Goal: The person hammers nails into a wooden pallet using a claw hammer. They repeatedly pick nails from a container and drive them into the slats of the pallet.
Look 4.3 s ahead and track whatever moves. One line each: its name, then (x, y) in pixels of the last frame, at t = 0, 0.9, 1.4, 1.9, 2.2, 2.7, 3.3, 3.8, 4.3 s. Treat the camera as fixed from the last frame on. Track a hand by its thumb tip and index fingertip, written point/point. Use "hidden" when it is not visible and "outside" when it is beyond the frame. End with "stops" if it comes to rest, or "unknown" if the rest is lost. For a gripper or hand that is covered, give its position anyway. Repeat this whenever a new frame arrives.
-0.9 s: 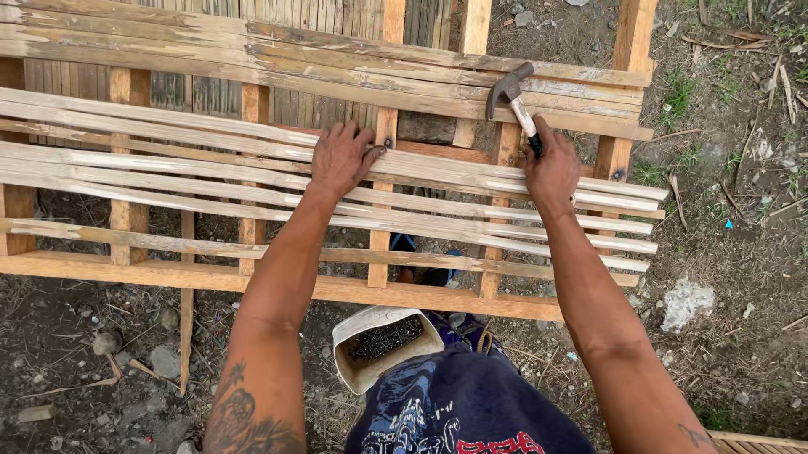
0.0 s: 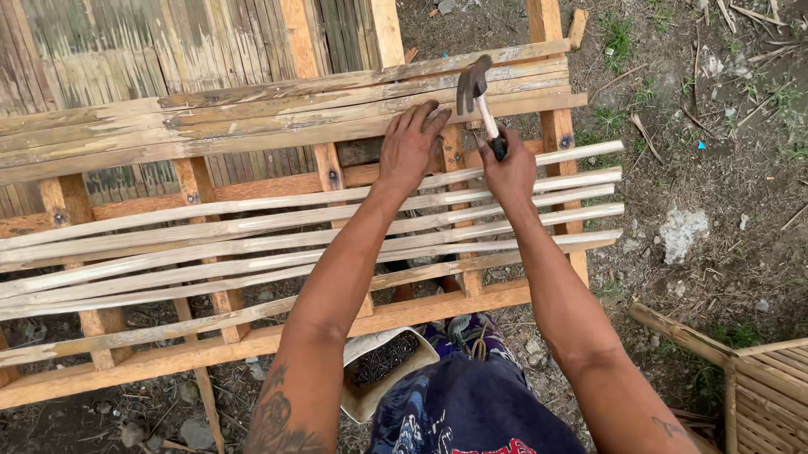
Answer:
claw hammer with pale handle and black grip: (485, 110) (565, 78) (383, 242) (389, 238) (400, 228) (463, 177) (539, 125) (511, 101) (535, 98)
small dark nail: hidden hidden hidden hidden hidden (443, 224) (487, 77) (476, 74) (473, 75)
left hand: (435, 138)/(443, 113) (420, 180)/(418, 161) (421, 310)/(421, 297) (415, 298)/(411, 289) (428, 301)/(421, 295) (447, 227)/(439, 217) (490, 82)/(487, 74) (481, 83)/(476, 76) (468, 84)/(476, 70)
right hand: (482, 145)/(500, 132) (540, 101)/(543, 100) (404, 260)/(405, 245) (412, 258)/(422, 251) (419, 250)/(427, 246) (471, 210)/(473, 205) (543, 164)/(545, 160) (528, 142)/(532, 140) (533, 139)/(538, 131)

